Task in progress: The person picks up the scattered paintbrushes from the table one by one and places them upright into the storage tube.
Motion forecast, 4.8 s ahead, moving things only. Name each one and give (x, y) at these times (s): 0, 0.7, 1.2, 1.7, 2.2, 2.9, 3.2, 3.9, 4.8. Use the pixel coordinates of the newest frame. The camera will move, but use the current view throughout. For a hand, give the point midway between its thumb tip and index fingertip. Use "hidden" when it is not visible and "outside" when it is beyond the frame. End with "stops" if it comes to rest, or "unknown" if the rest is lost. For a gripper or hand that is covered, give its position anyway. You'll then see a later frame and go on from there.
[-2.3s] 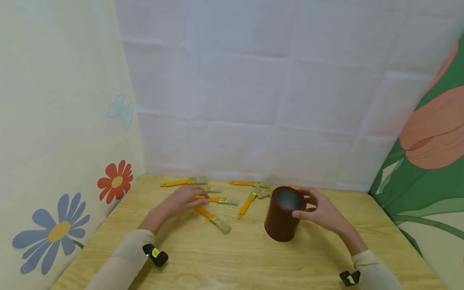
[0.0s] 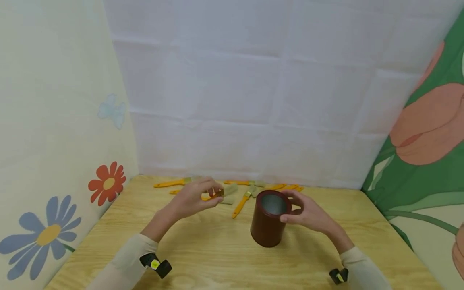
orange-handled paintbrush: (218, 194) (241, 184) (255, 181) (264, 189) (262, 195) (262, 198) (265, 198) (275, 207) (275, 207)
left hand: (214, 198) (236, 186) (249, 180) (256, 187) (253, 193) (255, 197) (256, 196) (239, 188) (215, 196)

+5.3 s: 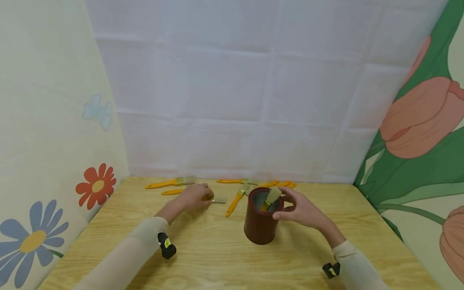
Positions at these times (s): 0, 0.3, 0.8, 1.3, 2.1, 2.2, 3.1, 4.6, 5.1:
orange-handled paintbrush: (206, 201) (206, 196) (216, 182) (234, 181) (259, 178) (261, 178) (259, 194) (264, 202) (264, 202)
left hand: (205, 200) (206, 197) (217, 182) (234, 176) (252, 174) (252, 175) (251, 190) (220, 186) (202, 184)

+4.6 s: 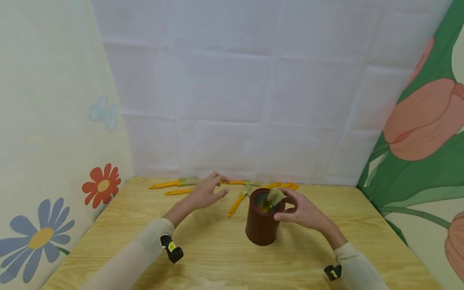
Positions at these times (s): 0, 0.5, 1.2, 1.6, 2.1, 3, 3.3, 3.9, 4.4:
orange-handled paintbrush: (188, 191) (188, 191) (190, 190) (191, 189) (193, 186) (214, 180) (230, 178) (256, 174) (266, 176)
left hand: (222, 187) (204, 184) (190, 188) (191, 189) (193, 187) (215, 180) (231, 178) (255, 171) (259, 173)

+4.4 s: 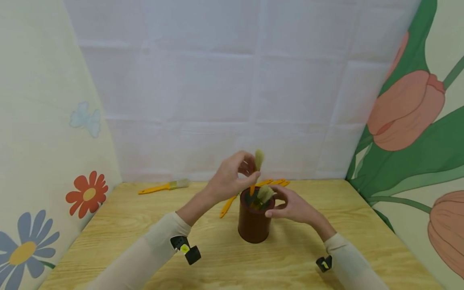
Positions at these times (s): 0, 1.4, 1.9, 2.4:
orange-handled paintbrush: (256, 172) (258, 197) stops
left hand: (250, 171) (251, 193) (242, 184) (216, 184)

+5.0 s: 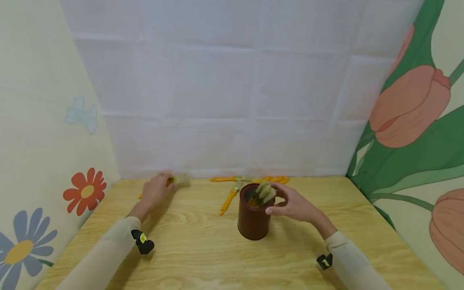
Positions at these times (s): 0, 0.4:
orange-handled paintbrush: (166, 185) (175, 177)
left hand: (167, 181) (176, 175)

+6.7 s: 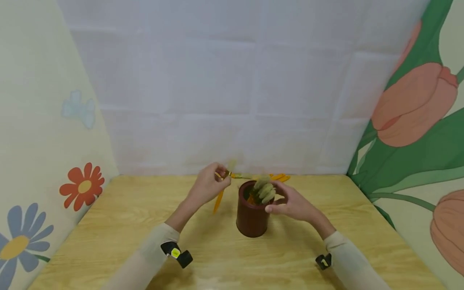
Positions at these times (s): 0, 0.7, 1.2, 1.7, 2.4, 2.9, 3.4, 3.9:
orange-handled paintbrush: (224, 184) (236, 175) (233, 169) (242, 174) (249, 190) (248, 192) (245, 193) (245, 193)
left hand: (222, 176) (228, 167) (224, 161) (233, 170) (243, 185) (242, 185) (238, 188) (233, 193)

